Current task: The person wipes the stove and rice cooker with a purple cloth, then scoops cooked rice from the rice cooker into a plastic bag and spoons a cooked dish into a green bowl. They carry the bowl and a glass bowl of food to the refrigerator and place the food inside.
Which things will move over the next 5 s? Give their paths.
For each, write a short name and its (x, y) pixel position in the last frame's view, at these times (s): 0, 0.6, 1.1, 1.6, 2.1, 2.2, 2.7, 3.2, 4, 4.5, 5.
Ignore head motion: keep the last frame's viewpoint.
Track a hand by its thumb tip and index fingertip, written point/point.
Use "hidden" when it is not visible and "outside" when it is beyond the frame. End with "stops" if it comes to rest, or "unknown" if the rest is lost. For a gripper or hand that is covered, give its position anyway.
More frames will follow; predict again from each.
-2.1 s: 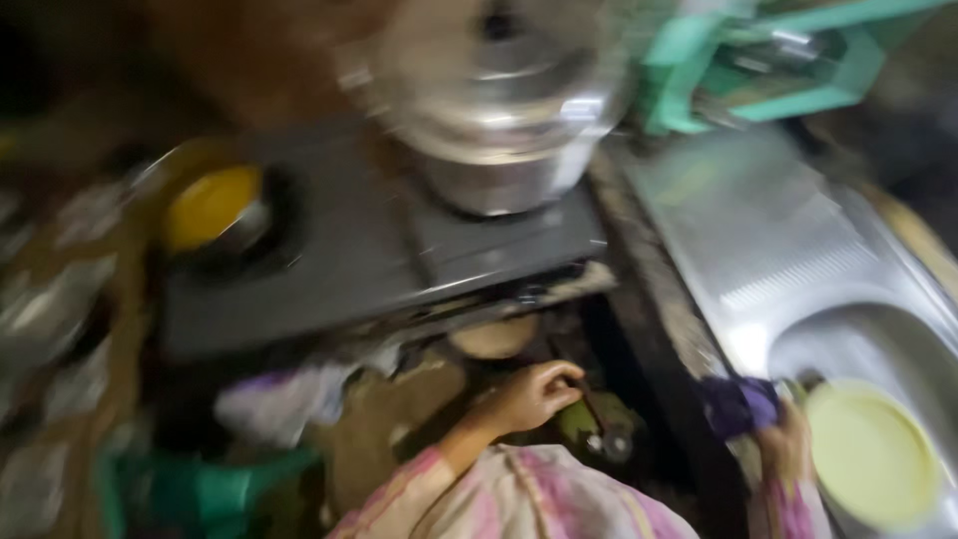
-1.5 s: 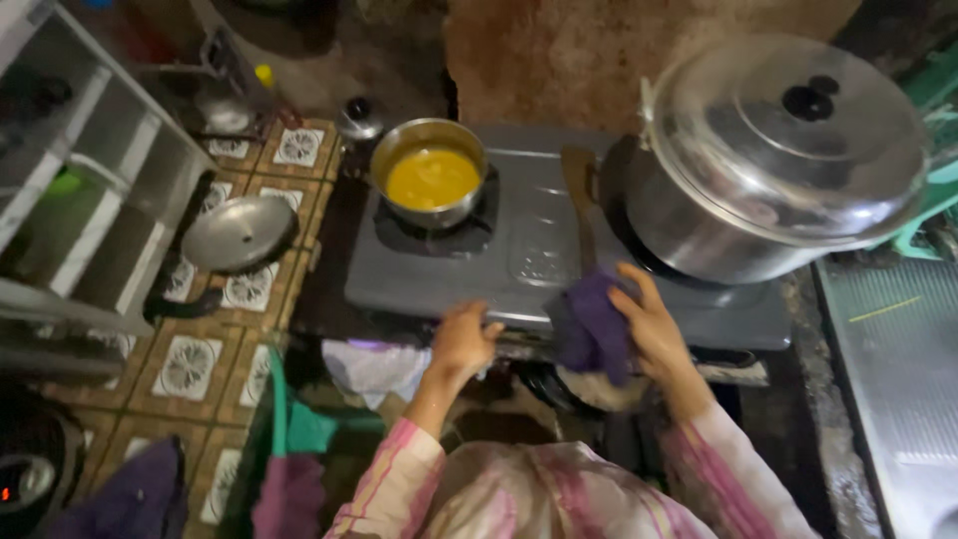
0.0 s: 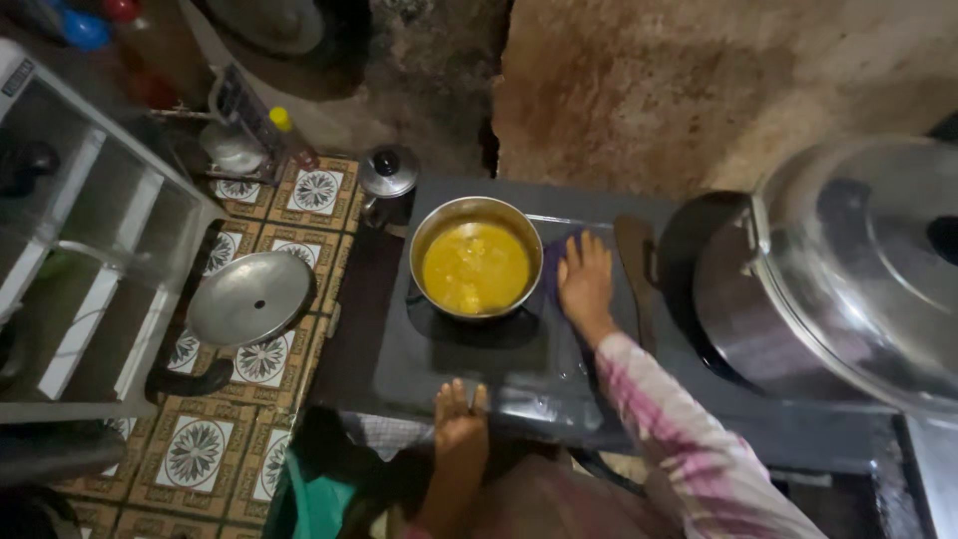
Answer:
small purple wiping cloth: (557, 266) (454, 406) (391, 377) (559, 366) (582, 369) (582, 369) (573, 317) (635, 216) (839, 431) (694, 407) (646, 330)
wooden spatula: (639, 284) (639, 284) (639, 284) (639, 284) (641, 295) (610, 288) (481, 291) (446, 339) (581, 341) (601, 322) (613, 307)
left hand: (475, 414)/(477, 386) (409, 380)/(402, 368) (389, 407)/(379, 391) (492, 408)/(488, 389) (564, 401)/(562, 387) (577, 392)/(576, 373) (466, 398)/(474, 379) (443, 442)/(445, 420) (515, 408)/(520, 399) (567, 382)/(545, 354) (576, 365)/(554, 336)
right hand: (559, 258)/(570, 232) (514, 418)/(510, 377) (411, 367)/(413, 336) (573, 344)/(588, 319) (631, 372)/(650, 352) (602, 393)/(615, 381) (555, 354)/(552, 331) (597, 220)/(624, 196) (789, 422)/(819, 406) (658, 433)/(671, 403) (627, 357)/(629, 332)

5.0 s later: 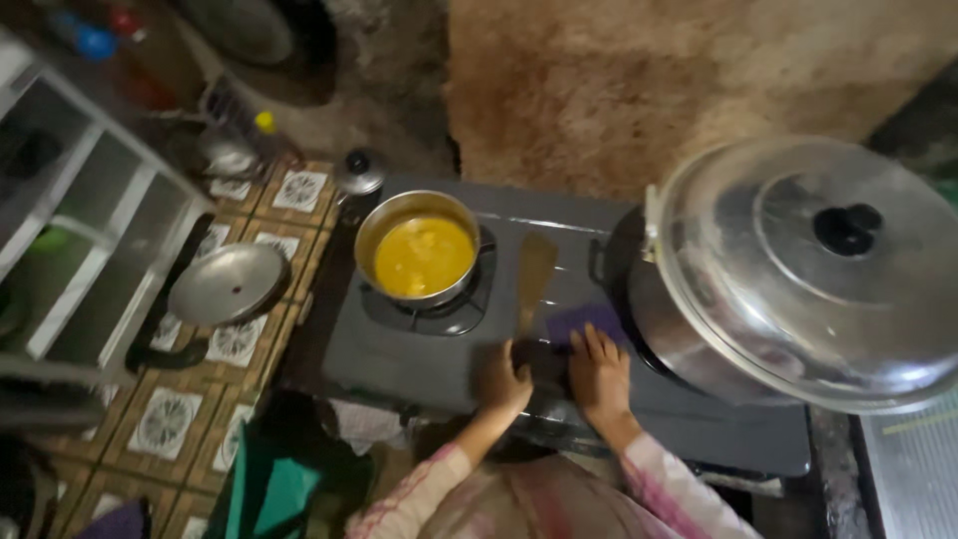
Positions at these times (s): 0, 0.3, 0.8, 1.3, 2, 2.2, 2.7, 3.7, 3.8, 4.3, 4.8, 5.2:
small purple wiping cloth: (584, 328) (583, 414) (525, 185) (421, 193) (344, 384) (362, 378) (451, 344) (436, 366) stops
wooden spatula: (531, 296) (531, 292) (378, 343) (378, 343) (378, 343) (378, 343) (378, 343) (378, 343) hidden hidden hidden hidden
small metal pot lid with black knob: (228, 284) (228, 284) (228, 284) (228, 284) (238, 286) (240, 292) (322, 300) (532, 340) (518, 335) (359, 367) (154, 488) (145, 472)
green plastic chair: (272, 491) (272, 491) (272, 491) (272, 491) (272, 491) (272, 491) (272, 491) (272, 491) (272, 491) outside outside outside
left hand: (528, 363)/(509, 335) (546, 363)/(532, 331) (410, 315)/(409, 304) (277, 359)/(280, 354) (263, 304)/(261, 306) (250, 319)/(252, 312) (271, 369)/(273, 347) (433, 421)/(417, 402) (401, 438)/(384, 422) outside outside/(308, 523) outside
right hand: (574, 357)/(577, 333) (595, 413)/(597, 398) (550, 178)/(554, 166) (445, 198)/(437, 199) (385, 390)/(375, 390) (416, 393)/(408, 390) (484, 368)/(476, 347) (551, 343)/(520, 332) (544, 349)/(520, 332) (383, 350)/(391, 350) (131, 480)/(157, 460) (130, 449)/(143, 434)

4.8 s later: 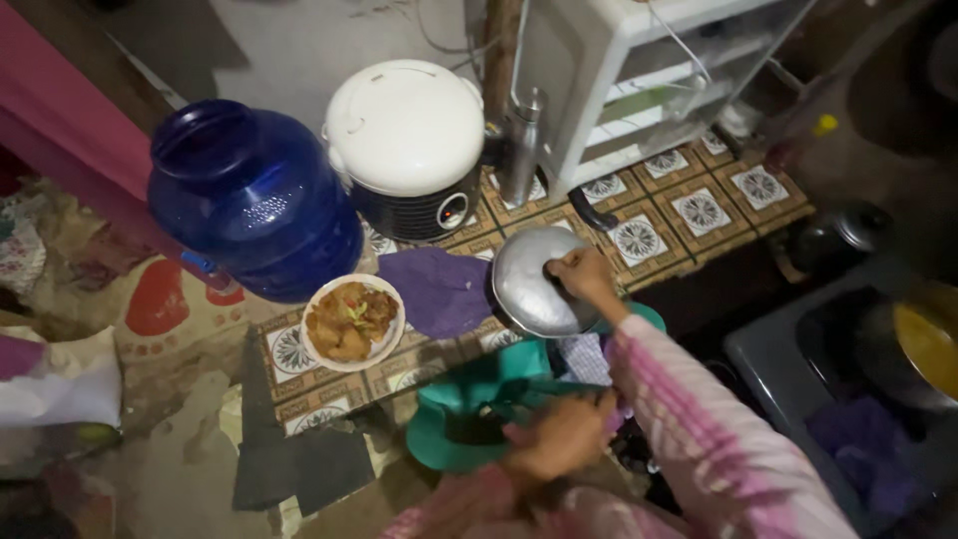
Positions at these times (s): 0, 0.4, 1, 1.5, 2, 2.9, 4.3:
small metal pot lid with black knob: (546, 281) (534, 264) (541, 249) stops
green plastic chair: (501, 401) (513, 403) (538, 396) (537, 389) (518, 389) stops
left hand: (609, 436)/(604, 409) (609, 457)/(601, 433) (435, 399)/(429, 387) (530, 365)/(524, 347) (430, 287)/(412, 253) (414, 217)/(368, 177) (401, 247)/(387, 199)
right hand: (543, 263)/(558, 266) (541, 242)/(554, 240) (528, 366)/(526, 353) (592, 419)/(586, 405) (477, 264)/(476, 247) (396, 148)/(419, 142) (423, 236)/(437, 168)

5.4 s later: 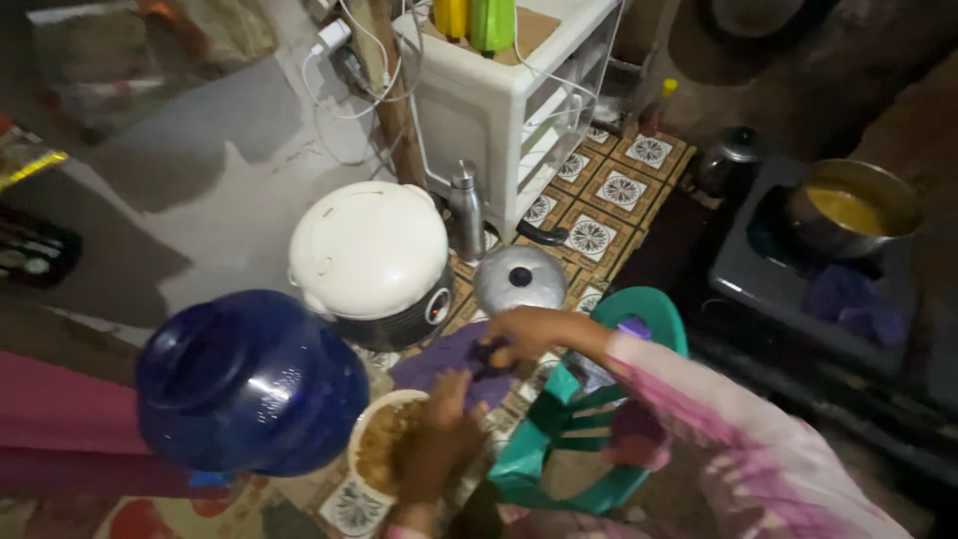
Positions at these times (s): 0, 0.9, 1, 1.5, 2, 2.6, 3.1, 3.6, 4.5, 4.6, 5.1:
small metal pot lid with black knob: (519, 283) (519, 283) (519, 283) (519, 283) (519, 283) (519, 283) (519, 283) (519, 283) (516, 284) (526, 287) (620, 208)
green plastic chair: (576, 412) (588, 398) (587, 397) (589, 405) (592, 400) outside outside outside outside stops
left hand: (479, 416)/(464, 388) (637, 441)/(618, 401) (625, 438)/(595, 403) (543, 500)/(498, 492) (546, 481)/(534, 476) outside outside outside (543, 496)/(504, 501) (534, 479)/(498, 480) (494, 400)/(473, 390)
right hand: (500, 367)/(484, 344) (665, 405)/(650, 383) (671, 412)/(642, 384) (638, 301)/(627, 315) (605, 279)/(599, 299) (679, 353)/(678, 368) outside outside (503, 294)/(499, 292) (514, 297)/(515, 297) (603, 205)/(603, 201)

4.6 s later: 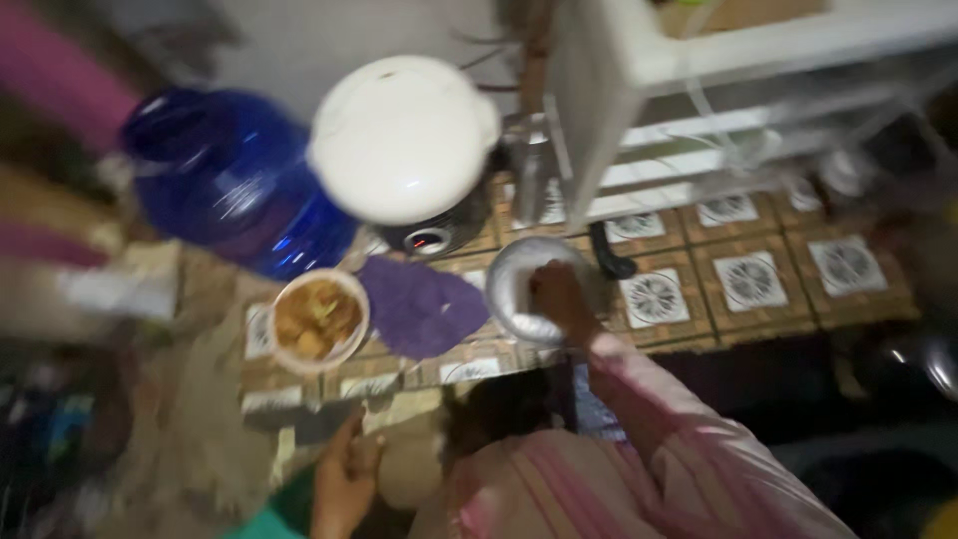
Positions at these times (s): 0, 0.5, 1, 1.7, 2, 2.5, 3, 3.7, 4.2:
small metal pot lid with black knob: (542, 289) (715, 299) (704, 282) stops
large purple towel: (421, 305) (421, 305) (428, 289) (452, 252) (392, 163) (379, 163) (338, 184) (327, 251) (282, 226)
white rice cooker lid: (401, 138) (401, 138) (401, 138) (401, 138) (401, 138) (401, 138) (401, 138) (405, 170) (477, 35)
left hand: (380, 439)/(361, 411) (436, 350)/(430, 327) (446, 249)/(473, 257) (437, 282)/(421, 224) (372, 247)/(370, 230) (356, 172)/(343, 153) (382, 173)/(315, 154) (343, 242)/(319, 228) (326, 227)/(293, 206)
right hand: (530, 287)/(532, 288) (707, 280)/(715, 276) (472, 267)/(459, 280) (447, 220)/(452, 226) (409, 109)/(452, 81) (394, 170)/(420, 125) (316, 142)/(317, 154) (344, 189)/(368, 178) outside

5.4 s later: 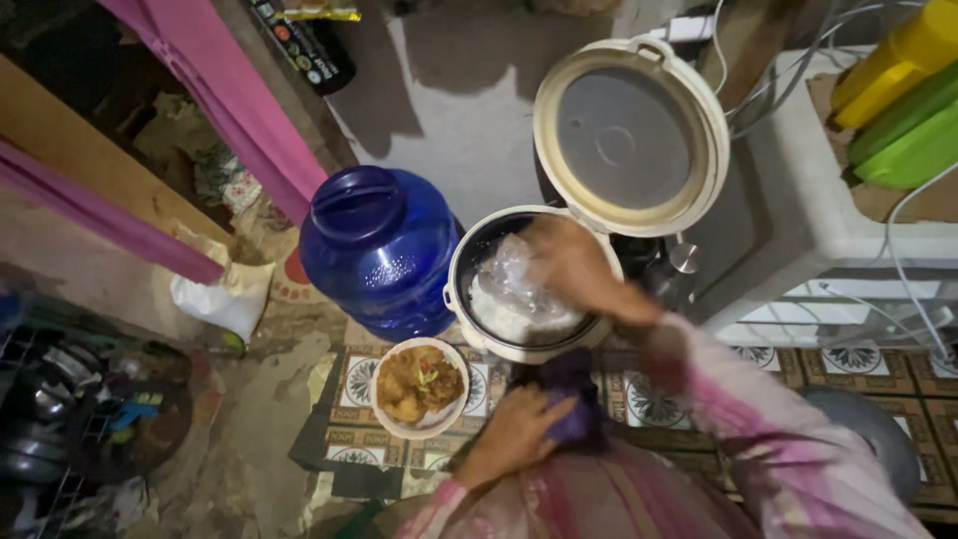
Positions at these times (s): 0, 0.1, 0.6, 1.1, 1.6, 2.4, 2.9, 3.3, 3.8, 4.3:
large purple towel: (572, 398) (556, 401) (536, 407) (528, 407) (528, 407) (528, 407) (528, 407) (517, 412) (532, 399) (550, 394)
clear plastic bag of food: (519, 277) (514, 279) (571, 261) (553, 248) (506, 219) (638, 416) (659, 429) (648, 422) stops
left hand: (548, 446)/(569, 402) (544, 426)/(569, 390) (533, 455)/(546, 429) (536, 237)/(551, 217) (492, 203)/(492, 217) (629, 399)/(623, 390) (578, 474)/(593, 463) (521, 440)/(525, 414) (505, 425)/(505, 403) (523, 420)/(519, 396)
right hand: (538, 264)/(533, 238) (515, 304)/(506, 267) (601, 230)/(594, 223) (564, 239)/(566, 204) (575, 304)/(571, 306) (646, 420)/(658, 411) (671, 398)/(701, 399) (548, 320)/(536, 304) (551, 303)/(554, 300) (520, 290)/(520, 291)

